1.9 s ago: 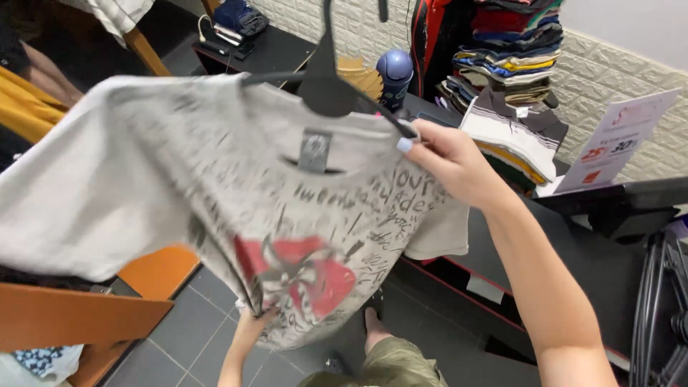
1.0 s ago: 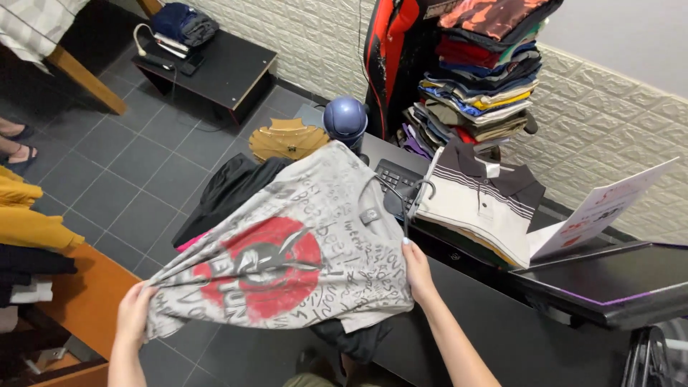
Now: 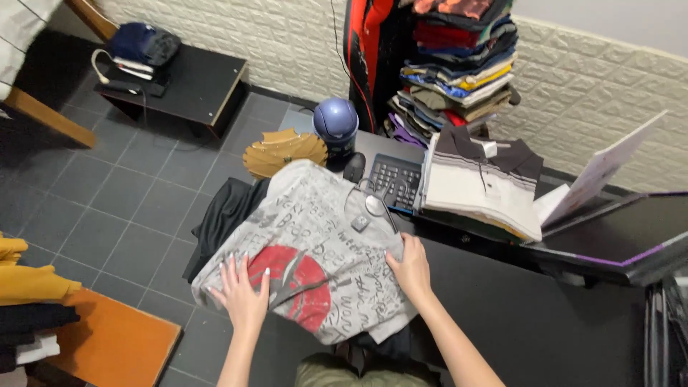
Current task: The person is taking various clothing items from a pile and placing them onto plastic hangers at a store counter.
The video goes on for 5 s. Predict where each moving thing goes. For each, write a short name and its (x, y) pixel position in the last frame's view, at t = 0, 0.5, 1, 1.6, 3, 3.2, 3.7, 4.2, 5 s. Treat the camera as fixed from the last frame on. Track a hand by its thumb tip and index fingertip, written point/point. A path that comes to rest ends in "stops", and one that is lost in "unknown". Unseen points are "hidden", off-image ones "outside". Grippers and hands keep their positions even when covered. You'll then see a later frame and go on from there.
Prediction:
left hand: (268, 276)/(248, 259) (285, 249)/(266, 230) (248, 245)/(221, 234) (223, 252)/(218, 250) (272, 260)/(250, 238) (274, 261)/(255, 240) (277, 288)/(275, 278) (451, 246)/(458, 229) (486, 192)/(510, 190)
right hand: (387, 255)/(401, 237) (402, 234)/(409, 220) (410, 221)/(410, 213) (385, 253)/(391, 248) (393, 210)/(392, 216) (392, 209)/(391, 214) (444, 253)/(441, 249) (503, 372)/(495, 366) outside

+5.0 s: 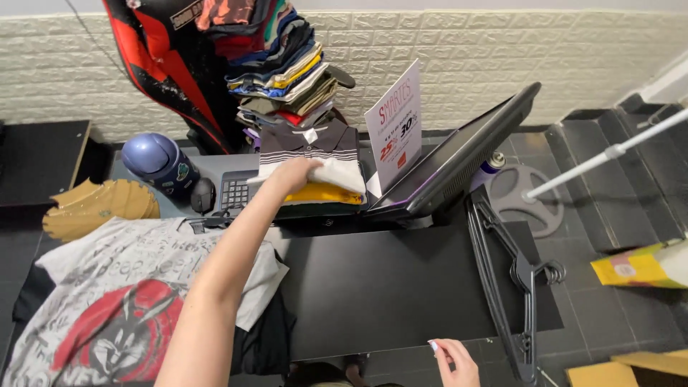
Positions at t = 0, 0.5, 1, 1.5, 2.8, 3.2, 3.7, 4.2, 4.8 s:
black, cream and grey striped polo shirt: (312, 159) (330, 263) (342, 287) (349, 297) (339, 304) (329, 287) (337, 295) (376, 337) outside
black plastic hanger: (516, 279) (516, 279) (516, 279) (516, 279) (516, 279) (495, 261) (510, 278) (550, 330) outside
left hand: (299, 173)/(322, 163) (322, 304)/(346, 273) (358, 339)/(358, 313) (337, 271)/(342, 261) (305, 285)/(288, 272) (296, 282)/(264, 257) (298, 290)/(278, 275) (326, 352)/(323, 323) outside
right hand: (437, 347)/(428, 346) (432, 311)/(423, 310) (352, 274)/(344, 260) (348, 262)/(350, 261) (465, 298)/(465, 293) (518, 279)/(523, 279) (543, 287)/(542, 287) (581, 367)/(583, 364) outside

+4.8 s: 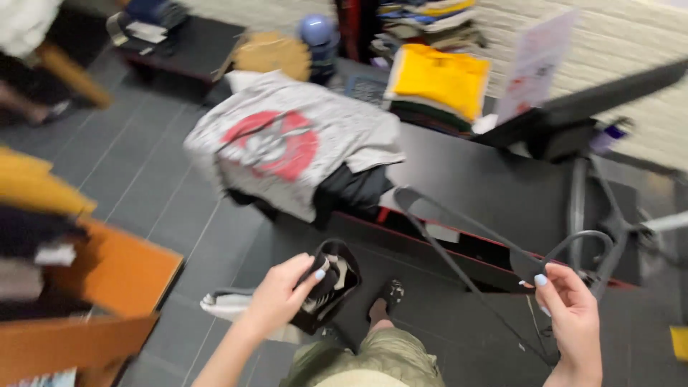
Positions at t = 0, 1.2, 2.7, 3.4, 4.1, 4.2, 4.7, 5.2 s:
black, cream and grey striped polo shirt: (306, 292) (229, 295) (227, 308) (251, 305) (230, 328) (228, 334) (249, 340) (257, 329)
black plastic hanger: (505, 269) (292, 277) (329, 262) (302, 278) (262, 306) (248, 313) (214, 308) (267, 290)
left hand: (321, 273)/(313, 282) (218, 305)/(209, 277) (200, 323)/(203, 308) (248, 289)/(240, 292) (184, 327)/(188, 318) (171, 336)/(179, 327) (153, 345)/(154, 328) (222, 320)/(225, 309)
right hand: (542, 280)/(543, 271) (305, 273)/(303, 268) (352, 249)/(346, 248) (307, 264)/(299, 260) (308, 271)/(307, 272) (316, 261)/(316, 265) (344, 273)/(335, 257) (296, 317)/(290, 289)

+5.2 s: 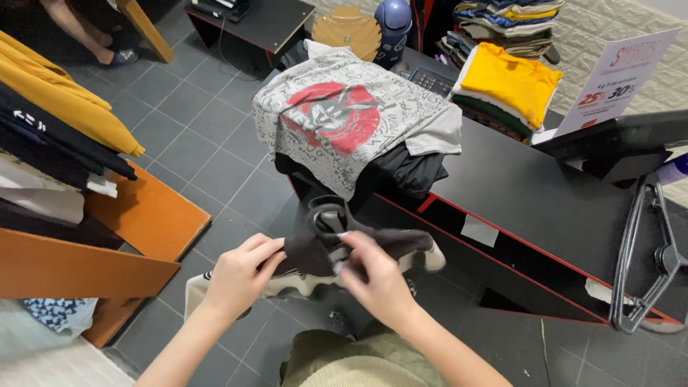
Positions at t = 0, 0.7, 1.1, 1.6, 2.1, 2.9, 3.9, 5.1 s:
black, cream and grey striped polo shirt: (312, 269) (333, 254) (362, 255) (435, 245) (474, 169) (469, 168) (474, 160) (473, 162)
black plastic hanger: (333, 231) (345, 222) (398, 227) (491, 219) (521, 109) (505, 98) stops
left hand: (279, 254)/(283, 246) (225, 235)/(231, 228) (241, 220)/(244, 218) (325, 189)/(331, 194) (394, 100)/(395, 102) (456, 148)/(465, 143) (483, 137)/(478, 138) (483, 137)/(476, 141)
right hand: (349, 265)/(350, 238) (442, 235)/(438, 235) (488, 263)/(477, 257) (581, 277)/(571, 269) (577, 154)/(580, 148) (513, 150)/(519, 137) (485, 139)/(484, 138) (482, 144)/(486, 138)

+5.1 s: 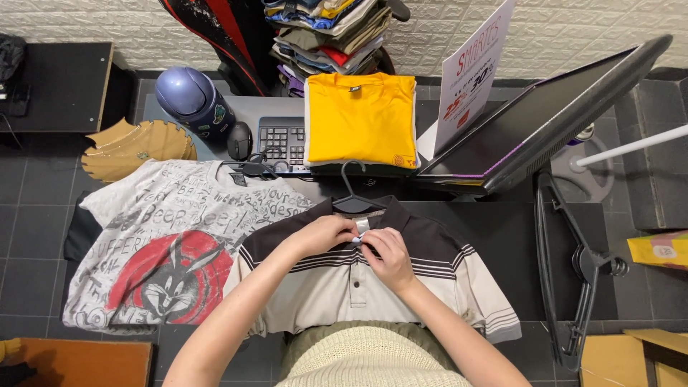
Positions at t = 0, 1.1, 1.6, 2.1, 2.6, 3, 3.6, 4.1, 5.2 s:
black, cream and grey striped polo shirt: (360, 276) (361, 277) (362, 277) (363, 278) (361, 278) (361, 279) (362, 278) (353, 273) (235, 367)
black plastic hanger: (355, 202) (355, 202) (355, 202) (355, 202) (355, 202) (355, 202) (355, 202) (353, 207) outside
left hand: (358, 235)/(352, 240) (352, 246)/(356, 244) (355, 243)/(358, 243) (355, 245)/(357, 244) (356, 246)/(356, 244) (359, 243)/(358, 243) (356, 245)/(358, 237) (325, 242)/(321, 219) (155, 376)/(156, 375)
right hand: (360, 245)/(360, 239) (367, 248)/(363, 241) (365, 250)/(364, 243) (367, 246)/(365, 240) (366, 246)/(364, 238) (369, 243)/(365, 236) (366, 239)/(363, 232) (408, 230)/(410, 212) outside

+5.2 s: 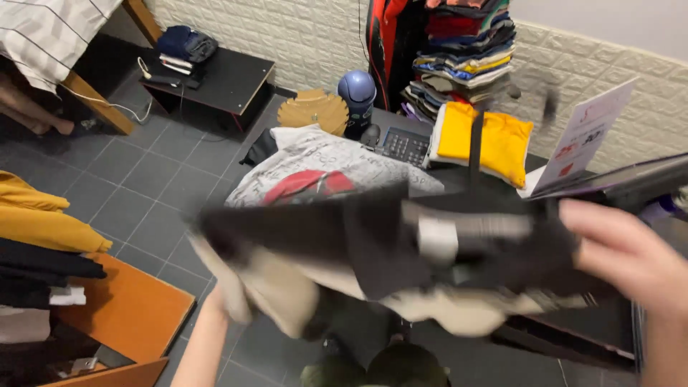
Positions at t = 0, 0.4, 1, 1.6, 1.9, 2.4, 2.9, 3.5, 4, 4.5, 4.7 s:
black, cream and grey striped polo shirt: (376, 258) (325, 148) (340, 159) (357, 182) (360, 187) (358, 178) (357, 179) (349, 192) stops
black plastic hanger: (473, 188) (461, 121) (448, 51) (434, 115) (421, 128) (421, 128) (420, 131) hidden hidden hidden hidden
left hand: (265, 277)/(264, 278) (242, 332)/(247, 315) (207, 295)/(215, 282) (208, 256)/(217, 256) (251, 245)/(232, 243) (286, 231)/(289, 246) (276, 241)/(276, 258) (281, 250)/(286, 263) (290, 273)/(293, 272) (294, 278)/(298, 279) (332, 245)/(334, 245)
right hand: (567, 245)/(542, 235) (494, 115)/(484, 91) (476, 113)/(469, 101) (455, 151)/(452, 147) (444, 160)/(439, 162) (443, 162)/(438, 162) (448, 163)/(439, 161) (429, 175)/(426, 182) (468, 181)/(464, 180) (504, 310)/(500, 304) (501, 352)/(493, 345)

